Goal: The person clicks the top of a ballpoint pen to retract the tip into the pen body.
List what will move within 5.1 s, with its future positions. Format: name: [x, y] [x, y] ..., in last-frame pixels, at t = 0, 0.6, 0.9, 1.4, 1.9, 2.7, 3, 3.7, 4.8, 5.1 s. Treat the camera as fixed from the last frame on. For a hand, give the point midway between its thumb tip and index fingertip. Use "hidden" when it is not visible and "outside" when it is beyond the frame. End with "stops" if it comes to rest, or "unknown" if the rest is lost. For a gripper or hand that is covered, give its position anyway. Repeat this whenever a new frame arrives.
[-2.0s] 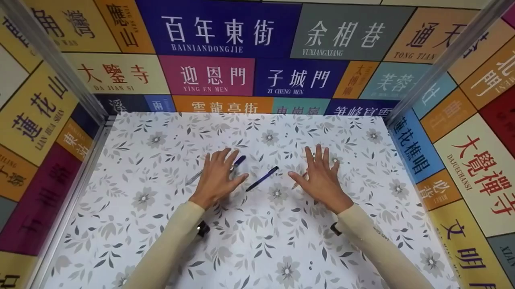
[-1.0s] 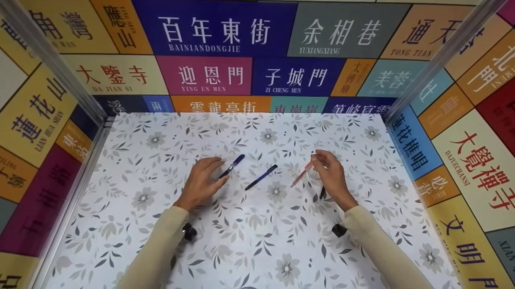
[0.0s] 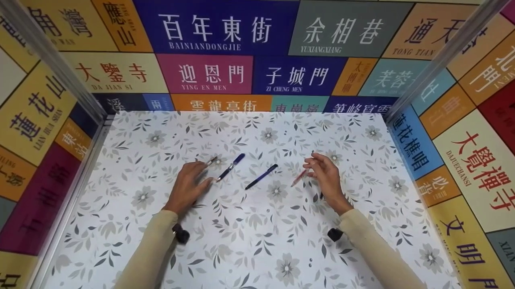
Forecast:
clear silver pen: [204, 167] [204, 167] [203, 168] [200, 169] [204, 168] [219, 168] [227, 169] [238, 167] [251, 171] [255, 171]
left hand: [215, 168] [207, 170] [205, 171] [202, 171] [207, 170] [221, 170] [227, 171] [237, 172] [254, 176] [257, 177]
right hand: [316, 154] [311, 156] [307, 156] [301, 156] [299, 156] [297, 156] [295, 155] [292, 155] [286, 154] [286, 153]

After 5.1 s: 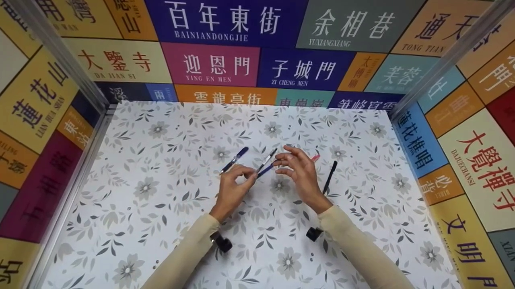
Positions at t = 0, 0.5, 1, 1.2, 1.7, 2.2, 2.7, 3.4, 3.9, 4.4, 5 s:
clear silver pen: [264, 164] [270, 165] stops
left hand: [261, 170] [268, 173] [270, 173] stops

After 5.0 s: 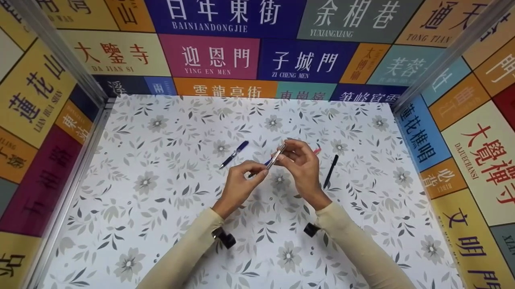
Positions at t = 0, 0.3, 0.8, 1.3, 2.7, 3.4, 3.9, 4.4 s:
clear silver pen: [274, 160] [272, 160] [270, 160] [272, 161] [221, 154] [207, 157] [203, 157] [203, 157]
left hand: [273, 167] [272, 166] [270, 168] [272, 168] [223, 159] [207, 160] [205, 157] [203, 157]
right hand: [286, 146] [287, 146] [285, 147] [284, 148] [301, 146] [308, 148] stops

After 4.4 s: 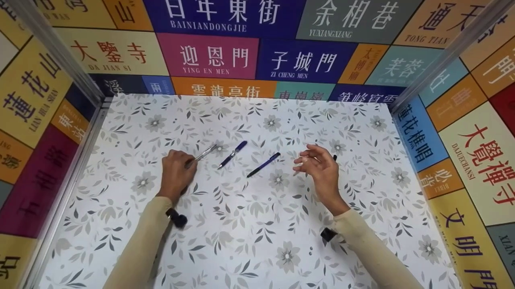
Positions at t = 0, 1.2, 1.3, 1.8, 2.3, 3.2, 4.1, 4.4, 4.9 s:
blue and silver pen with dark grip: [233, 154] [233, 154] [233, 154] [233, 153] [233, 154] [240, 154] [261, 157] [267, 158] [273, 158]
left hand: [201, 157] [225, 156] [227, 156] [234, 155] [235, 155] [242, 156] [260, 162] [265, 163] [272, 163]
right hand: [309, 149] [309, 151] [309, 150] [306, 151] [300, 152] [291, 151] [288, 150] [286, 149] [288, 144]

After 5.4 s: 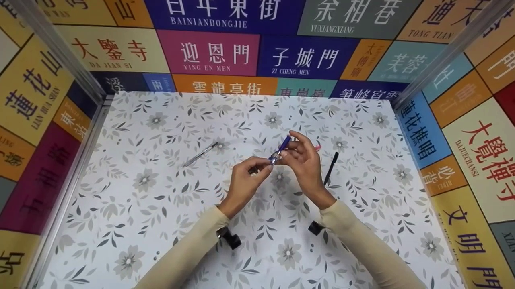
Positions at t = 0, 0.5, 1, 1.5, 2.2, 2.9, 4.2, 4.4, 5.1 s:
blue and silver pen with dark grip: [278, 153] [279, 152] [280, 152] [281, 154] [280, 154] [260, 154] [238, 158] [237, 158] [234, 158]
left hand: [278, 161] [280, 160] [280, 161] [281, 161] [279, 161] [261, 160] [241, 160] [240, 159] [237, 156]
right hand: [291, 139] [291, 140] [290, 141] [292, 142] [296, 139] [313, 141] [330, 158] [333, 160] [340, 163]

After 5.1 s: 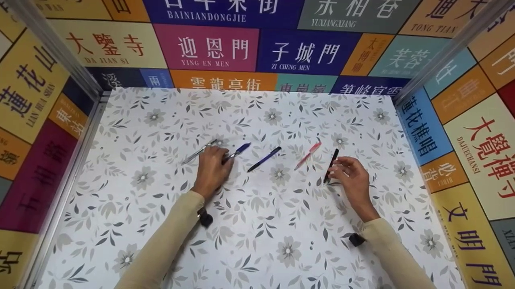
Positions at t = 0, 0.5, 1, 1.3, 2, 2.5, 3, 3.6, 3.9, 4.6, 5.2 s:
blue pen with black ends: [264, 159] [264, 159] [264, 159] [265, 159] [266, 160] [269, 159] [275, 159] [277, 162] [282, 163] [288, 163] [292, 164]
left hand: [237, 153] [254, 157] [263, 158] [265, 158] [264, 159] [268, 160] [273, 163] [275, 167] [279, 168] [287, 170] [290, 171]
right hand: [341, 160] [341, 161] [343, 162] [342, 161] [338, 162] [334, 161] [329, 159] [323, 157] [320, 156] [312, 154] [307, 149]

